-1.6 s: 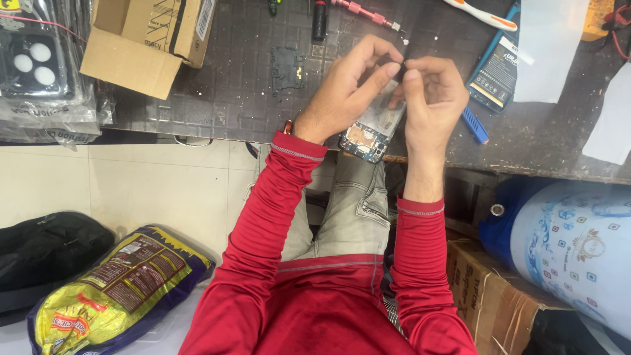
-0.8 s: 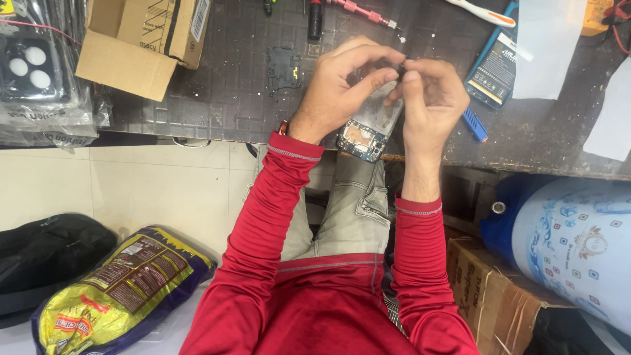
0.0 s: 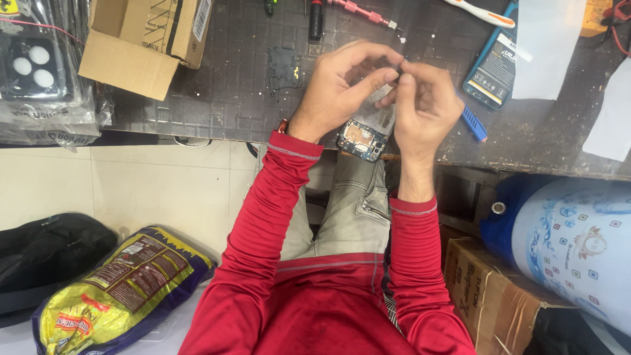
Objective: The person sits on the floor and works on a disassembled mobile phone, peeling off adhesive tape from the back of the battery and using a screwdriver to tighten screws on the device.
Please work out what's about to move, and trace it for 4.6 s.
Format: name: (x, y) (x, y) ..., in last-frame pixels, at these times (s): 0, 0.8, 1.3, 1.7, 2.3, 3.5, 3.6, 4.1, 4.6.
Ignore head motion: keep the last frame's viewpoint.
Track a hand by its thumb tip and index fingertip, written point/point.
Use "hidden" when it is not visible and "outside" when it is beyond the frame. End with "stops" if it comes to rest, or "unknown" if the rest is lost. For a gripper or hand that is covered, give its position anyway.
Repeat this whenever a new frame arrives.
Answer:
small black speaker module: (394, 67) (386, 72) (388, 74) (390, 77) (390, 82) (401, 106) (401, 105) (397, 106) (390, 95)
left hand: (390, 77)/(394, 56) (385, 77)/(391, 62) (388, 83)/(393, 63) (388, 85)/(393, 65) (389, 91)/(393, 71) (404, 112)/(397, 90) (404, 111)/(399, 89) (399, 110)/(392, 89) (384, 91)/(374, 71)
right hand: (405, 75)/(405, 67) (388, 82)/(399, 66) (390, 87)/(403, 72) (391, 88)/(410, 70) (392, 95)/(408, 80) (445, 144)/(446, 139) (455, 145)/(455, 138) (439, 142)/(447, 145) (477, 125)/(474, 113)

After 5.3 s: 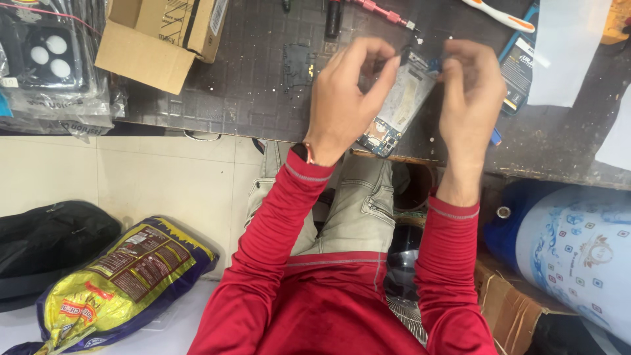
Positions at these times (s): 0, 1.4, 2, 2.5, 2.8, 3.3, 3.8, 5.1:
small blue circuit board: (436, 66) (452, 77) (429, 43) (426, 53) (417, 59) (425, 54) (420, 62) (413, 69)
left hand: (393, 65)/(384, 52) (419, 56)/(413, 48) (415, 49)/(416, 39) (410, 52)/(411, 43) (409, 52)/(407, 43) (409, 54)/(409, 46) (410, 64)/(412, 57) (407, 69)/(411, 62)
right hand: (448, 61)/(448, 51) (457, 85)/(463, 76) (434, 48)/(434, 42) (430, 55)/(435, 50) (425, 61)/(423, 52) (440, 55)/(444, 51) (420, 66)/(429, 55) (416, 69)/(420, 64)

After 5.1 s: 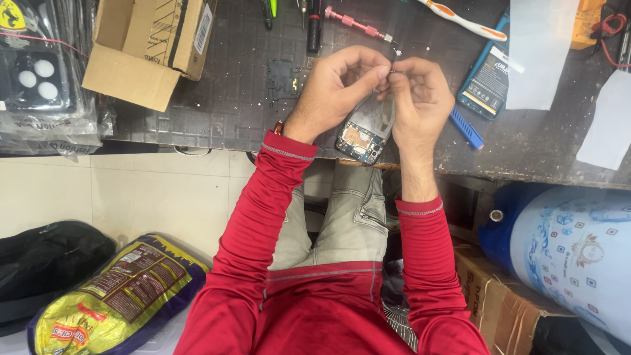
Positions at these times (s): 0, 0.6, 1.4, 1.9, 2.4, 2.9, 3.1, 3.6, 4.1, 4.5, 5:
left hand: (384, 70)/(388, 64) (381, 70)/(385, 63) (382, 75)/(388, 65) (380, 77)/(383, 66) (383, 86)/(386, 77) (383, 85)/(383, 76) (381, 85)/(378, 76) stops
right hand: (394, 71)/(398, 65) (392, 71)/(394, 63) (401, 74)/(399, 64) (400, 76)/(400, 72) (398, 76)/(395, 76) (397, 82)/(398, 79) (392, 84)/(396, 79) (418, 89)/(403, 78) (393, 81)/(390, 74) stops

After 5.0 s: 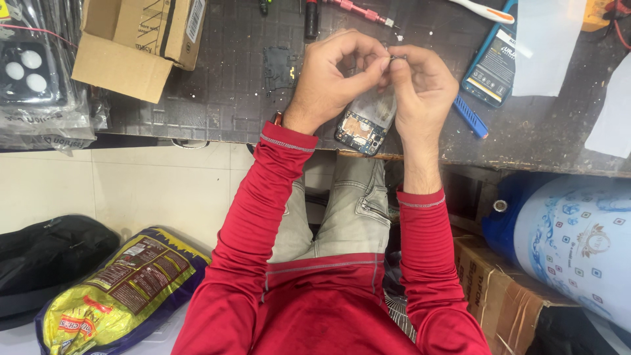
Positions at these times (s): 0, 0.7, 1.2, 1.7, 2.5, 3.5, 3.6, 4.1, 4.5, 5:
small blue circuit board: (395, 57) (397, 63) (400, 68) (398, 67) (397, 72) (396, 75) (396, 75) (398, 76) (401, 85) (401, 91)
left hand: (383, 65)/(381, 56) (386, 69)/(384, 60) (388, 74)/(384, 65) (386, 71)/(382, 64) (384, 77)/(381, 68) (386, 81)/(383, 71) (386, 83)/(382, 72) (385, 86)/(383, 76) (385, 91)/(378, 86) (387, 99)/(379, 92)
right hand: (395, 60)/(394, 52) (397, 64)/(395, 57) (397, 69)/(397, 62) (397, 70)/(393, 62) (399, 72)/(394, 67) (398, 76)/(394, 70) (399, 75)/(395, 69) (400, 77)/(396, 74) (403, 84)/(399, 81) (405, 90)/(398, 90)

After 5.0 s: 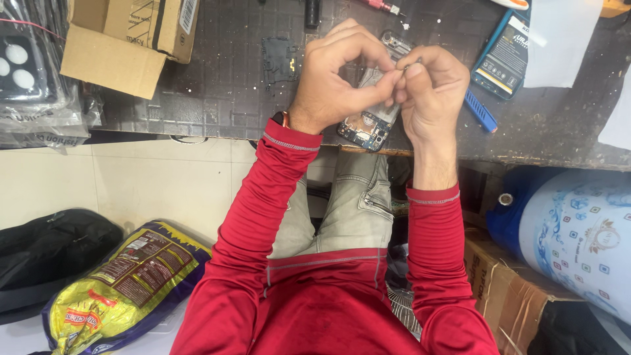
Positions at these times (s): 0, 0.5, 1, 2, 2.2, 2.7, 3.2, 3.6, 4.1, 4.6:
small blue circuit board: (409, 65) (406, 67) (406, 61) (400, 65) (403, 67) (402, 73) (402, 74) (402, 76) (409, 72) (406, 72)
left hand: (393, 74)/(383, 66) (392, 75)/(380, 67) (387, 69)/(380, 62) (388, 70)/(387, 58) (389, 72)/(388, 63) (392, 79)/(393, 70) (391, 80)/(395, 70) (394, 80)/(395, 72) (395, 79)/(397, 70) (398, 71)/(389, 66)
right hand: (414, 64)/(404, 65) (412, 66)/(401, 67) (409, 63)/(400, 59) (402, 65)/(401, 49) (402, 66)/(401, 52) (403, 71)/(402, 58) (404, 73)/(403, 60) (404, 76)/(403, 64) (409, 71)/(402, 55) (404, 73)/(399, 54)

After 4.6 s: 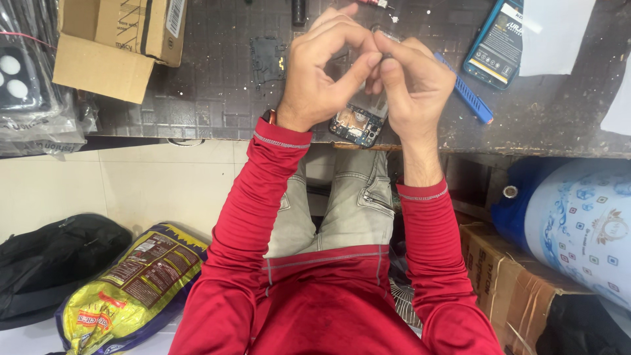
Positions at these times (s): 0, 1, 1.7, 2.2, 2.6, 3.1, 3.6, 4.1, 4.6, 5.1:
disassembled phone frame: (372, 91) (372, 91) (372, 91) (372, 91) (372, 91) (372, 91) (372, 91) (372, 91) (368, 85) (342, 63)
small blue circuit board: (385, 56) (393, 24) (377, 31) (375, 35) (374, 38) (373, 36) (371, 35) (370, 39) (374, 22) outside
left hand: (376, 55)/(366, 50) (350, 14)/(358, 4) (360, 39)/(366, 19) (366, 50)/(369, 26) (362, 51)/(372, 27) (362, 48)/(372, 25) (363, 47)/(359, 19) (361, 45)/(359, 20) (370, 29)/(362, 1) (304, 0)/(314, 1)
right hand: (384, 58)/(378, 38) (398, 30)/(405, 14) (392, 37)/(392, 22) (389, 35)/(385, 19) (384, 32)/(385, 13) (388, 34)/(387, 14) (385, 30)/(389, 23) (388, 42)/(390, 24) (387, 26)/(387, 21) outside

